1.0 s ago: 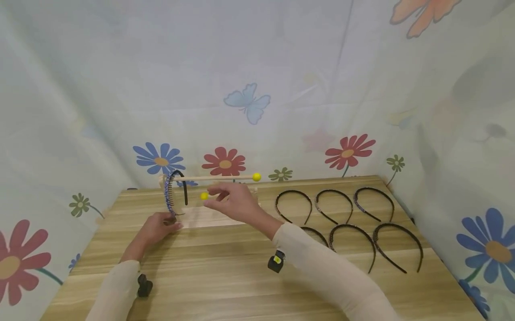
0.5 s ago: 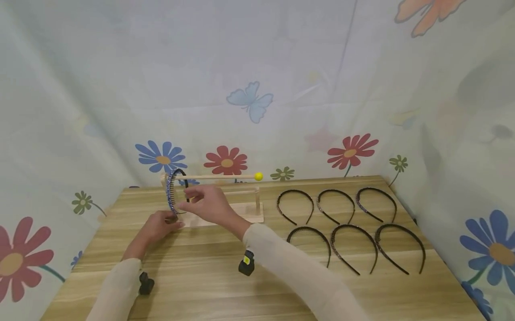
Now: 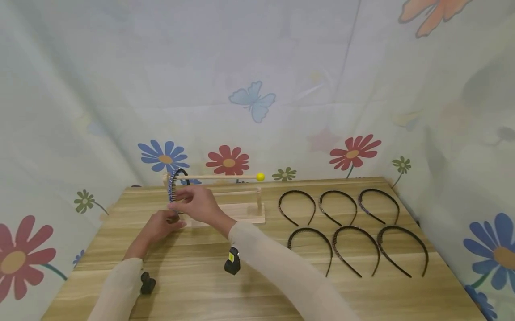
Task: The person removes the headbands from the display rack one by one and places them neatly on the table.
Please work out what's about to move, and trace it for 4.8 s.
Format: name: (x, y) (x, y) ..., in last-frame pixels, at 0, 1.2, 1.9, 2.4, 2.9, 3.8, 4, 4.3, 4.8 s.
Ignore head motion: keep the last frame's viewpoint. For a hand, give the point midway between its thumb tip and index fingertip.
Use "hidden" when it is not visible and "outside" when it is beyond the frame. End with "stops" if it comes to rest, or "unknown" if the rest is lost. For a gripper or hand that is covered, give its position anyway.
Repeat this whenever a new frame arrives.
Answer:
blue beaded toothed headband: (173, 182) (182, 174) (201, 171) (211, 167) (216, 164) (249, 155) (254, 157) (260, 158) (264, 165)
right hand: (169, 199) (178, 190) (196, 187) (206, 184) (212, 181) (244, 170) (248, 171) (254, 173) (256, 180)

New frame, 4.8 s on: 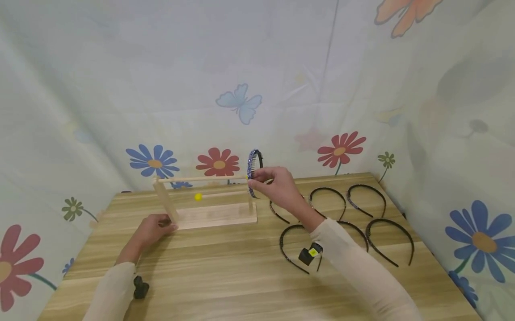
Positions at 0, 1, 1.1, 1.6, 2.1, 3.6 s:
blue beaded toothed headband: (252, 164) (245, 195) (244, 198) (240, 213) (239, 223) (237, 233)
right hand: (245, 180) (237, 206) (235, 209) (229, 224) (229, 233) (228, 241)

